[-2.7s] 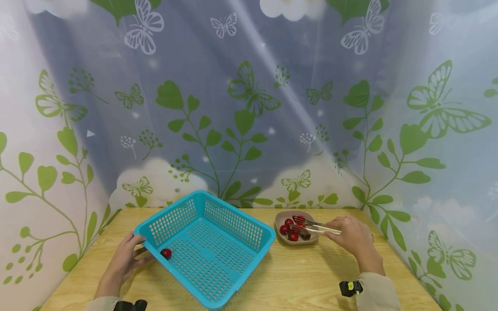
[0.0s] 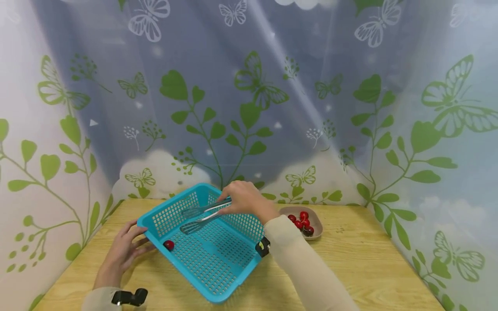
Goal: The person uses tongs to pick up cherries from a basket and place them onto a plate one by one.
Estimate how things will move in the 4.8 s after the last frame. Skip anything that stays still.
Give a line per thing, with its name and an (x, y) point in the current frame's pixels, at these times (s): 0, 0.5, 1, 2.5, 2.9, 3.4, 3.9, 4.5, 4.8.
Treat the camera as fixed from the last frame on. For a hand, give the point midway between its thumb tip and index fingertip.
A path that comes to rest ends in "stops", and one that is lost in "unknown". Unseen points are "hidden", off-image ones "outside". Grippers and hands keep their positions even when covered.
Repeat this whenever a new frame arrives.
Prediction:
metal tongs: (206, 215) (196, 219) (189, 230) (189, 220) (197, 218) (218, 212) (240, 210) (285, 204) (300, 205)
dark red cherry: (169, 245) (169, 245) (169, 245) (170, 229) (176, 227) (195, 218) (216, 212) (260, 203) (276, 204)
right hand: (219, 206) (209, 211) (201, 220) (204, 213) (213, 211) (233, 207) (253, 205) (293, 202) (307, 204)

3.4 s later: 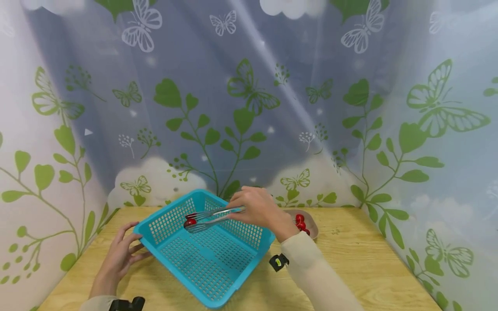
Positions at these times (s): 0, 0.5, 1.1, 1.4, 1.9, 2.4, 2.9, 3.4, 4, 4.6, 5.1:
metal tongs: (213, 217) (235, 213) (279, 207) (294, 207) (308, 213) (311, 216) (314, 216) (327, 214) (341, 220) (341, 224) (341, 226)
dark red cherry: (191, 223) (211, 216) (255, 207) (271, 207) (289, 212) (292, 216) (294, 221) stops
right hand: (228, 211) (248, 209) (288, 205) (301, 206) (313, 210) (316, 215) (318, 214) (331, 213) (348, 221) (348, 227) (347, 231)

